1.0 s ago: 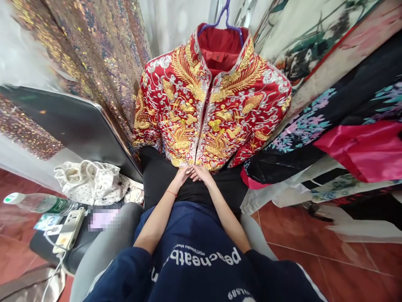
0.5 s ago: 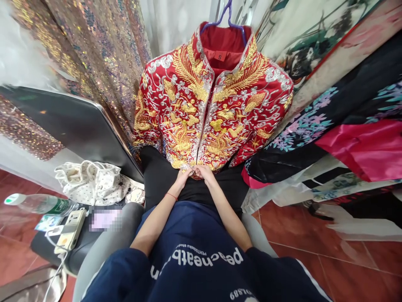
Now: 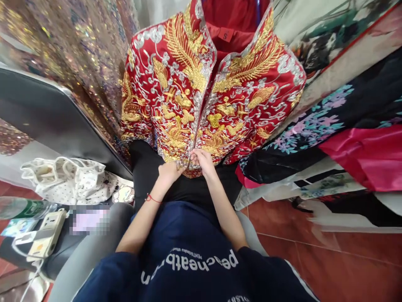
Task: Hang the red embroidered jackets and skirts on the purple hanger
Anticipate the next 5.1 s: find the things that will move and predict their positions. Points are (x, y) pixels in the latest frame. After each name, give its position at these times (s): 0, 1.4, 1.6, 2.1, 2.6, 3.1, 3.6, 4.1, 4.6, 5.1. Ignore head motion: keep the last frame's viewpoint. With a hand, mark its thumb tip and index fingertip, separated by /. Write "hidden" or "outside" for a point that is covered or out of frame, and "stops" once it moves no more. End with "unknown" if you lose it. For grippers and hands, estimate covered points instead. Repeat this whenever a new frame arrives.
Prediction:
red embroidered jacket: (206, 96) (209, 95) (209, 90) (208, 72) (203, 75) (209, 77) (207, 76) (211, 79) (210, 84) (206, 83)
left hand: (187, 166)/(182, 167) (196, 126)/(197, 132) (198, 126)/(198, 131) (201, 66)/(211, 37) (201, 57)/(202, 56) (190, 68)/(200, 47) (180, 32)/(180, 18) (180, 15)/(180, 27) (204, 56)/(206, 47) (205, 52)/(201, 49)
right hand: (192, 147)/(191, 155) (205, 82)/(196, 91) (208, 69)/(198, 78) (206, 75)/(202, 93) (205, 76)/(204, 88) (208, 92)/(208, 105) (249, 54)/(267, 25) (249, 56)/(263, 42) (208, 69)/(207, 80) (208, 70)/(205, 88)

